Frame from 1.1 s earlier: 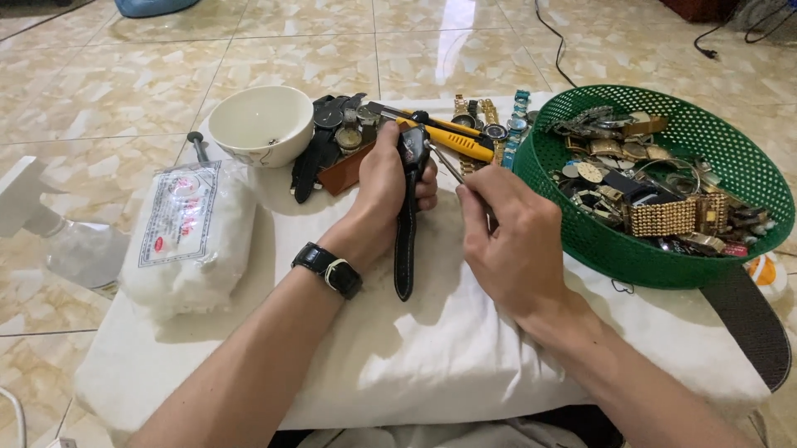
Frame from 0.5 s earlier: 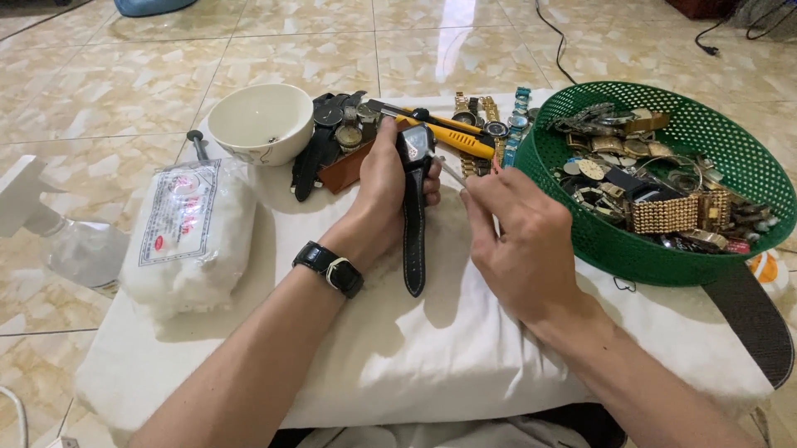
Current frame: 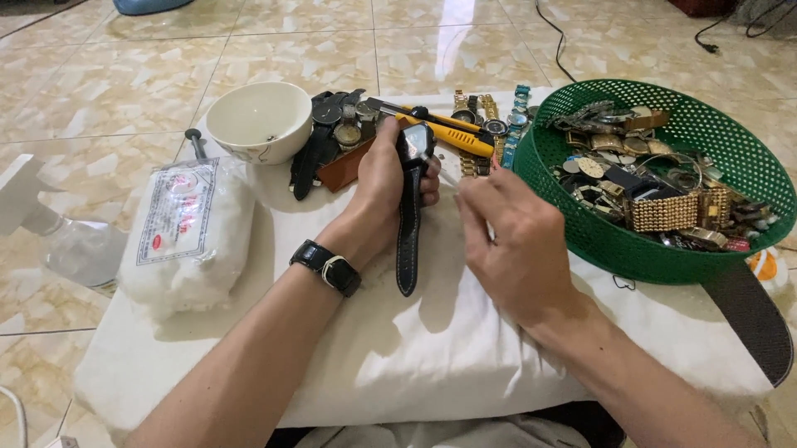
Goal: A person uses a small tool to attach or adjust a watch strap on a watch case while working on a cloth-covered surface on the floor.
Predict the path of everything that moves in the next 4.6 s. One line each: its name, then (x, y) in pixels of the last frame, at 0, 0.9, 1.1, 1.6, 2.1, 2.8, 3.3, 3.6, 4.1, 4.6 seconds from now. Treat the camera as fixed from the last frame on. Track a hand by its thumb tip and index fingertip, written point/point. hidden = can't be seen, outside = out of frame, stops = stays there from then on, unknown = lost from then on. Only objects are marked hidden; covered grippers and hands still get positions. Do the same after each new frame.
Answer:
black leather-strap wristwatch: (411, 183) (411, 185) (417, 188) (454, 199) (458, 196) (447, 187) stops
slim metal tweezers: (466, 187) (472, 175) (471, 173) (471, 168) (471, 167) (491, 164) (479, 177) (480, 184) (484, 179) (487, 176)
left hand: (380, 115)/(424, 148) (377, 113)/(424, 153) (369, 106)/(429, 150) (467, 190)/(455, 134) (456, 178)/(445, 126) (429, 144)/(447, 119) (424, 148)/(445, 133) (438, 156)/(445, 134) (438, 157)/(443, 135) (443, 138)/(443, 132)
right hand: (455, 191)/(452, 203) (467, 172)/(466, 181) (464, 169)/(465, 177) (467, 168)/(464, 166) (467, 170)/(467, 170) (493, 169)/(489, 172) (480, 182)/(479, 186) (477, 181)/(476, 191) (482, 177)/(483, 190) (488, 181)/(487, 186)

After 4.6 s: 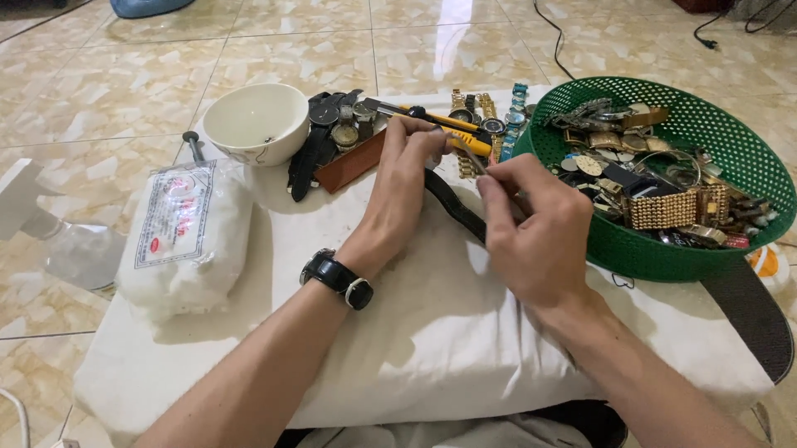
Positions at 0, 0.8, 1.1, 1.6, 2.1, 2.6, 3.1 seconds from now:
left hand: (440, 136)/(439, 130) (456, 130)/(455, 128) (444, 123)/(445, 125) (449, 126)/(449, 125) (452, 126)/(453, 127) (390, 93)/(444, 133) (410, 110)/(437, 140)
right hand: (485, 179)/(484, 184) (498, 174)/(494, 175) (502, 171)/(498, 171) (492, 178)/(485, 163) (495, 176)/(482, 163) (489, 174)/(477, 165) (479, 170)/(469, 161)

